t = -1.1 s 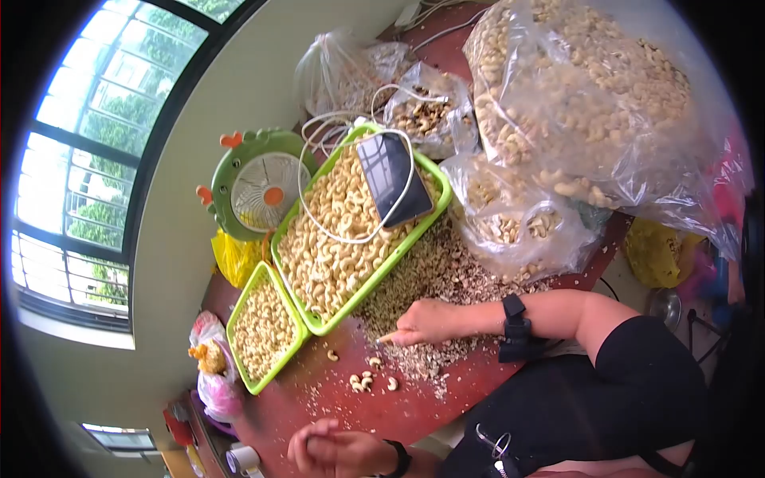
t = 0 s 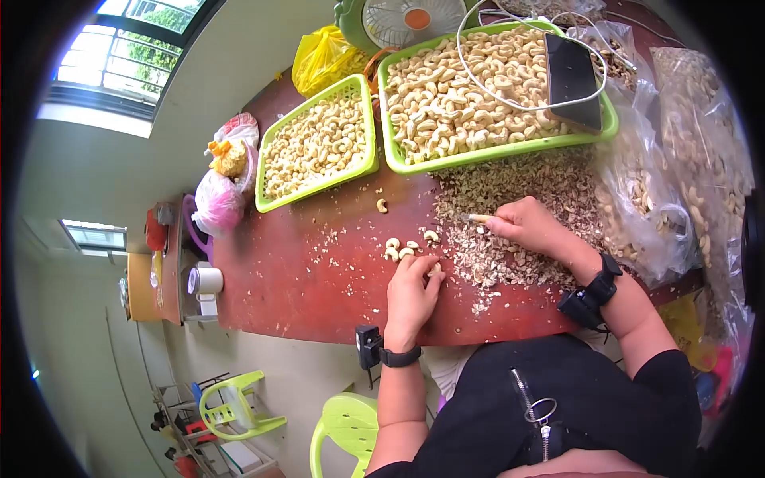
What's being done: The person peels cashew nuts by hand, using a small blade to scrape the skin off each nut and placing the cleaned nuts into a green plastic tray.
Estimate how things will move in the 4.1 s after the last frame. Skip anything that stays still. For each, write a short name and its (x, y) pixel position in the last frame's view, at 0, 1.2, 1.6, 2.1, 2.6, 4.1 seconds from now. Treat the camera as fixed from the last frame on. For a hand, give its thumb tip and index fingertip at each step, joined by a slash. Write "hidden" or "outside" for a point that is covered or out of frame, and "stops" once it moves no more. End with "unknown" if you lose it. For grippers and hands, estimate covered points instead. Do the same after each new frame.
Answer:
small wooden-handled peeling knife: (477, 217) (461, 255) stops
cashew nut: (436, 269) (440, 245) (441, 251) (443, 250) (444, 250) (450, 256)
left hand: (440, 274)/(436, 260) (451, 268)/(438, 232) (457, 263)/(449, 233) (458, 260)/(451, 233) (458, 260)/(450, 231) (458, 269)/(453, 245)
right hand: (489, 225)/(506, 233) (475, 259)/(492, 265) (476, 262)/(493, 268) (475, 259)/(502, 265) stops

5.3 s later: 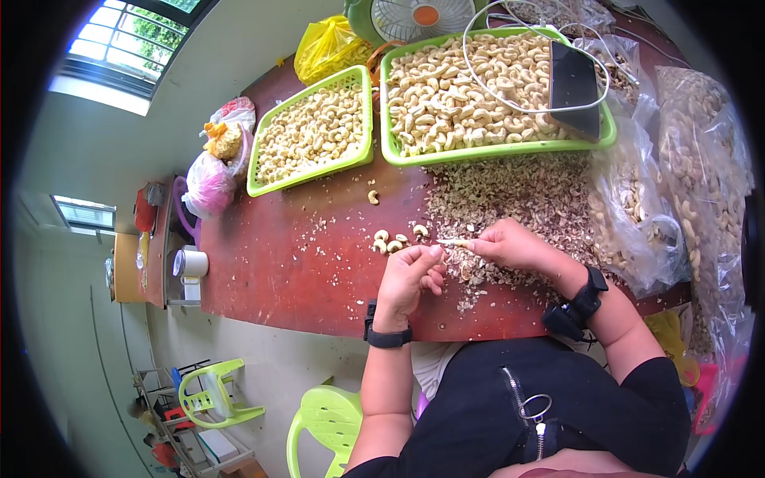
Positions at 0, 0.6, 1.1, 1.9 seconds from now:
left hand: (437, 253)/(442, 255) (427, 252)/(429, 236) (431, 251)/(430, 234) (436, 253)/(429, 242)

